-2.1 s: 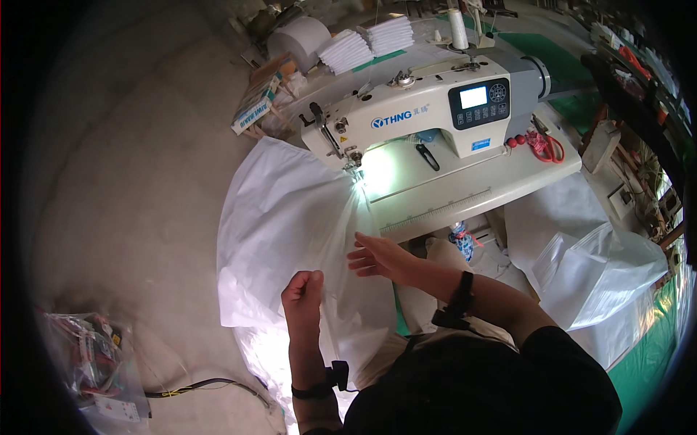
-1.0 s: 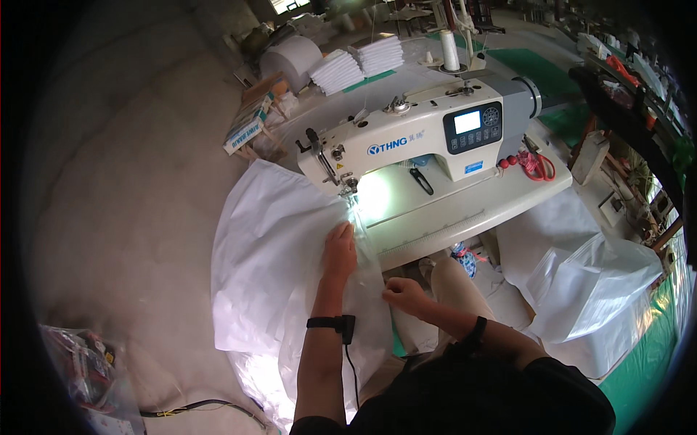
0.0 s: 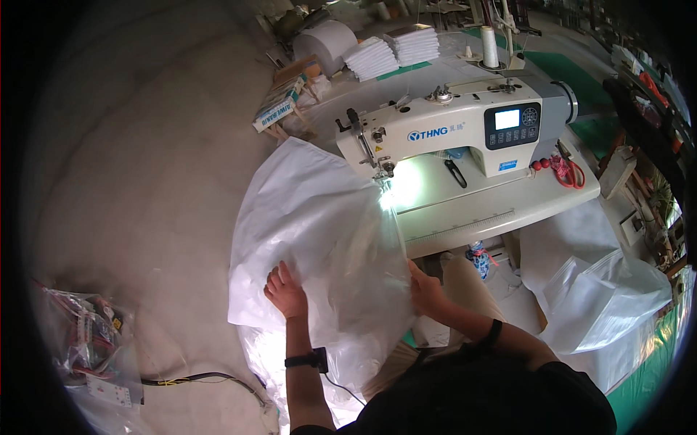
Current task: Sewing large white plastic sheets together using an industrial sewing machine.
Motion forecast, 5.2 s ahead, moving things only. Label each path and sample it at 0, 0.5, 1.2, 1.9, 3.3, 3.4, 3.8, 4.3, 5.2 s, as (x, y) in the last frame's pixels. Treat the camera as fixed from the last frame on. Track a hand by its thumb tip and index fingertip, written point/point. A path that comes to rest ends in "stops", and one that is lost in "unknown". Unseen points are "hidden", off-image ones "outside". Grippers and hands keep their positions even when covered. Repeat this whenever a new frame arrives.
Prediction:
large white plastic sheet: (318, 259) (324, 256) (327, 259) (324, 271) (315, 270) (316, 270) (313, 268) (314, 275) (315, 250)
left hand: (291, 278)/(282, 262) (311, 299)/(320, 288) (268, 271)/(276, 257) (402, 319)/(398, 320) (415, 284)/(410, 282) (414, 281)/(408, 280) (402, 274)/(398, 275) (407, 285)/(402, 286) (350, 268)/(341, 263)
right hand: (412, 281)/(408, 260) (408, 284)/(405, 263) (406, 288)/(401, 267) (407, 291)/(403, 279) (393, 212)/(392, 207) (393, 210)/(392, 204) (397, 274)/(384, 276) (403, 243)/(408, 235) (399, 240)/(401, 225)

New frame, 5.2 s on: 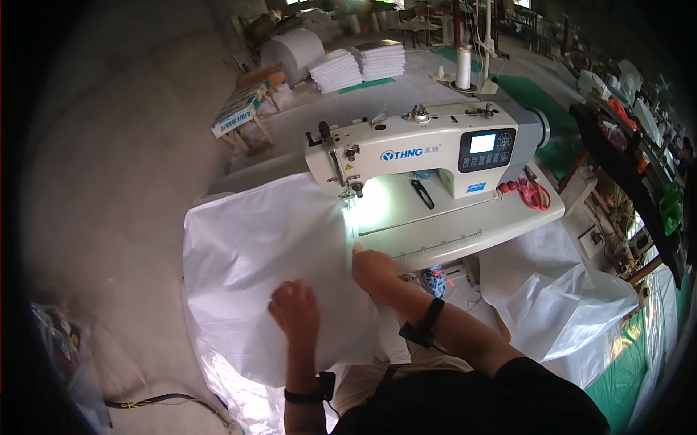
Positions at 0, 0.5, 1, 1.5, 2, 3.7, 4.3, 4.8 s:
large white plastic sheet: (274, 272) (275, 253) (270, 265) (266, 236) (266, 245) (270, 291) (273, 289) (279, 280)
left hand: (312, 291)/(302, 286) (291, 256)/(274, 245) (290, 296)/(279, 286) (256, 265)/(261, 255) (253, 244)/(255, 234) (273, 309)/(269, 311) (257, 314)/(239, 302) (251, 301)/(244, 299)
right hand: (362, 261)/(363, 246) (353, 231)/(355, 227) (373, 302)/(369, 308) (323, 281)/(323, 274) (292, 270)/(287, 272) (364, 344)/(361, 343) (348, 372)/(338, 374) (371, 314)/(368, 314)

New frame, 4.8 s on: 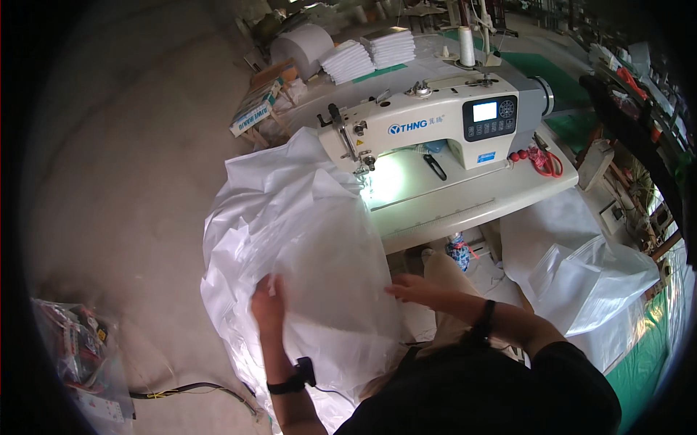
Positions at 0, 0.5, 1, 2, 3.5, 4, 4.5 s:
large white plastic sheet: (300, 259) (310, 253) (294, 262) (294, 266) (296, 277) (294, 263) (292, 276)
left hand: (274, 281)/(267, 280) (302, 266)/(291, 262) (379, 301)/(372, 300) (340, 330)/(343, 315) (375, 304)/(374, 305) (367, 314)/(362, 316) (389, 335)/(382, 327)
right hand: (390, 287)/(387, 289) (388, 272)/(380, 291) (374, 287)/(373, 286) (376, 311)/(373, 311) (375, 341)/(375, 341) (386, 345)/(382, 343) (389, 315)/(387, 316)

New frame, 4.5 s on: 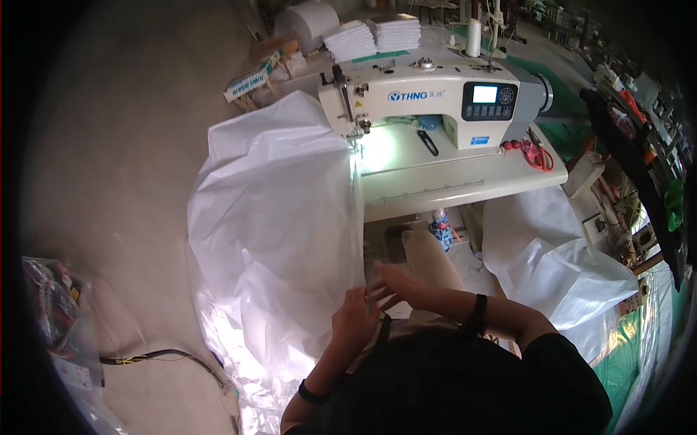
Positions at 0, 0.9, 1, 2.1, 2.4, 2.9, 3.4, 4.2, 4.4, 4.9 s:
large white plastic sheet: (278, 231) (286, 229) (286, 230) (280, 237) (281, 242) (282, 243) (280, 241) (281, 249) (277, 245) (280, 231)
left hand: (370, 303)/(364, 294) (340, 287)/(331, 285) (342, 289)/(330, 286) (313, 311)/(315, 308) (321, 313)/(323, 304) (347, 319)/(339, 309) (339, 323)/(337, 306) (339, 323)/(348, 317) (347, 327)/(352, 322) (374, 340)/(370, 342)
right hand: (371, 283)/(369, 285) (372, 291)/(369, 288) (372, 288)/(370, 283) (342, 299)/(340, 301) (336, 303)/(336, 310) (346, 378)/(340, 366) (340, 323)/(342, 325) (337, 360)/(338, 360) (350, 367)/(351, 363) (357, 176)/(360, 174)

